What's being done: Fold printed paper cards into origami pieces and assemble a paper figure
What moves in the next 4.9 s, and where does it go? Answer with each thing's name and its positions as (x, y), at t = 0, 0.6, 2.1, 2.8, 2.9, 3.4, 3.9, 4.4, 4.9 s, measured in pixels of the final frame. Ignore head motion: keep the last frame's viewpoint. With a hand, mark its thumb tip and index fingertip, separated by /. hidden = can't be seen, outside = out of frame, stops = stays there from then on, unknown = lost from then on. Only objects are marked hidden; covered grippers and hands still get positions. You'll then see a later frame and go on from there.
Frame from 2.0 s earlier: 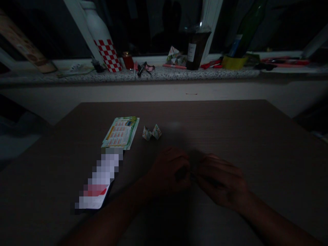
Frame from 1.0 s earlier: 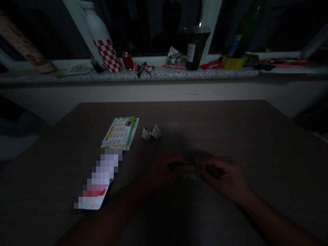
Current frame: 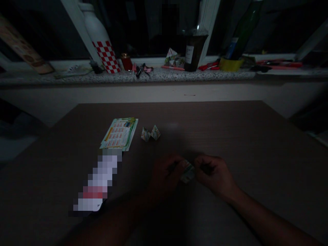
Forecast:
small folded printed paper: (187, 172) (186, 167) (193, 172) (192, 172) (192, 174) (189, 166) (195, 172) (193, 174) (182, 158)
left hand: (185, 163)/(187, 170) (181, 157)/(183, 162) (190, 176)/(192, 177) (187, 173)/(188, 177) (188, 173)/(189, 177) (179, 163)/(180, 164) (191, 172)/(190, 179) (192, 172)/(191, 180) (176, 153)/(180, 156)
right hand: (193, 170)/(198, 175) (193, 164)/(195, 170) (196, 176)/(196, 176) (199, 175)/(201, 178) (201, 175)/(203, 177) (199, 168)/(201, 169) (201, 168)/(201, 171) (197, 169)/(201, 175) (196, 163)/(200, 166)

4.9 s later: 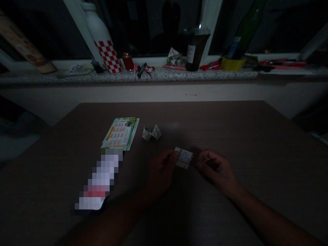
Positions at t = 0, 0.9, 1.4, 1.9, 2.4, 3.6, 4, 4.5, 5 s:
small folded printed paper: (183, 158) (187, 165) (187, 164) (188, 164) (187, 165) (186, 165) (185, 165) (181, 165) (177, 163)
left hand: (177, 153)/(181, 156) (180, 172)/(184, 167) (183, 171)/(184, 167) (183, 169)/(184, 165) (182, 168)/(185, 167) (180, 160)/(177, 162) (180, 161)/(177, 163) (175, 161)/(173, 164) (174, 161)/(168, 163)
right hand: (197, 163)/(200, 166) (197, 171)/(191, 165) (196, 170)/(190, 164) (195, 168)/(189, 161) (194, 166)/(190, 164) (190, 160)/(193, 164) (189, 160)/(192, 164) (182, 160)/(189, 164) (178, 158)/(184, 162)

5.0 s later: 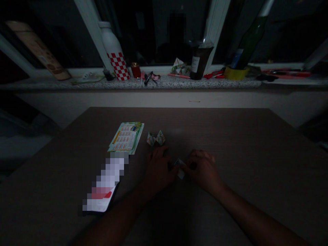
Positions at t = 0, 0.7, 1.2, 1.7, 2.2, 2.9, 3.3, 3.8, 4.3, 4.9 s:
small folded printed paper: (180, 169) (179, 169) (181, 170) (182, 169) (181, 170) (179, 176) (178, 178) (177, 175) (178, 169) (179, 165)
left hand: (177, 167)/(172, 168) (172, 168)/(170, 169) (175, 168)/(177, 162) (174, 169)/(179, 164) (175, 169)/(179, 164) (177, 169)/(181, 167) (177, 169)/(180, 167) (180, 182)/(179, 176) (176, 167)/(180, 167) (174, 162)/(177, 160)
right hand: (181, 164)/(187, 168) (182, 163)/(187, 168) (181, 163)/(187, 168) (192, 166)/(192, 168) (185, 167)/(178, 159) (184, 168)/(181, 167) (184, 168)/(181, 168) (186, 169)/(182, 169) (185, 170)/(183, 169) (186, 163)/(185, 166)

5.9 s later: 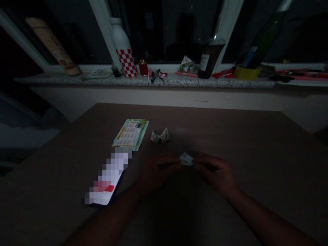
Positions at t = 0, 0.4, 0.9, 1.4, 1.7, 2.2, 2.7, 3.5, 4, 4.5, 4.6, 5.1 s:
small folded printed paper: (186, 160) (187, 160) (188, 162) (186, 166) (185, 168) (189, 170) (190, 173) (190, 171) (190, 165) (188, 163) (187, 162) (185, 168)
left hand: (180, 166)/(182, 164) (181, 164)/(182, 165) (184, 165)/(178, 168) (185, 165)/(188, 164) (184, 163)/(186, 168) (187, 164)/(187, 171) (188, 167)/(186, 175) (186, 166)/(184, 172) (185, 161)/(185, 168) (183, 159)/(183, 167) stops
right hand: (194, 166)/(192, 163) (194, 162)/(194, 167) (192, 163)/(195, 168) (190, 168)/(194, 172) (189, 167)/(194, 166) (188, 171)/(193, 183) (194, 165)/(195, 184) (190, 174)/(198, 189) (186, 173)/(188, 184) (184, 174)/(192, 185) (184, 175)/(191, 185) (185, 173)/(182, 175)

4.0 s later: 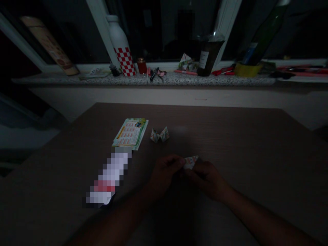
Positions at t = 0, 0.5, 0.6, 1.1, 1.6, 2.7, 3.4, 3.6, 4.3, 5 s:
small folded printed paper: (190, 163) (188, 162) (187, 160) (185, 167) (191, 170) (190, 174) (193, 181) (190, 178) (188, 169) (190, 169)
left hand: (185, 160)/(185, 167) (183, 158)/(183, 166) (182, 157)/(182, 165) (183, 159)/(181, 167) (185, 164)/(185, 173) (186, 162)/(181, 175) (194, 173)/(185, 187) (189, 167)/(184, 183) (186, 166)/(186, 179) (190, 178)/(191, 170)
right hand: (186, 171)/(188, 183) (185, 173)/(192, 183) (184, 174)/(192, 184) (186, 171)/(182, 174) (190, 170)/(186, 167) (190, 174)/(185, 177) (185, 183)/(192, 190) (186, 189)/(189, 187) (192, 166)/(193, 177) (195, 162)/(196, 176)

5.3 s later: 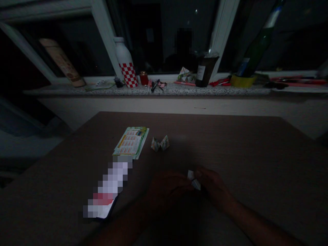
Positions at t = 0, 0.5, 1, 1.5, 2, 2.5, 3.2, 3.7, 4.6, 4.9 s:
small folded printed paper: (193, 180) (191, 175) (187, 178) (188, 185) (187, 180) (186, 173) (184, 170) (187, 168) (183, 176) (181, 180)
left hand: (190, 187)/(196, 189) (186, 173)/(186, 184) (181, 171)/(184, 173) (184, 182)/(185, 178) (183, 170)/(184, 174) (185, 163)/(185, 179) (183, 165)/(181, 182) (183, 168)/(181, 167) (180, 168)/(181, 177) (182, 170)/(180, 180)
right hand: (195, 172)/(197, 186) (194, 169)/(196, 184) (189, 172)/(192, 185) (188, 174)/(190, 189) (189, 171)/(190, 189) (190, 166)/(190, 183) (187, 166)/(186, 179) (192, 163)/(192, 179) (186, 173)/(192, 185) (182, 174)/(188, 187)

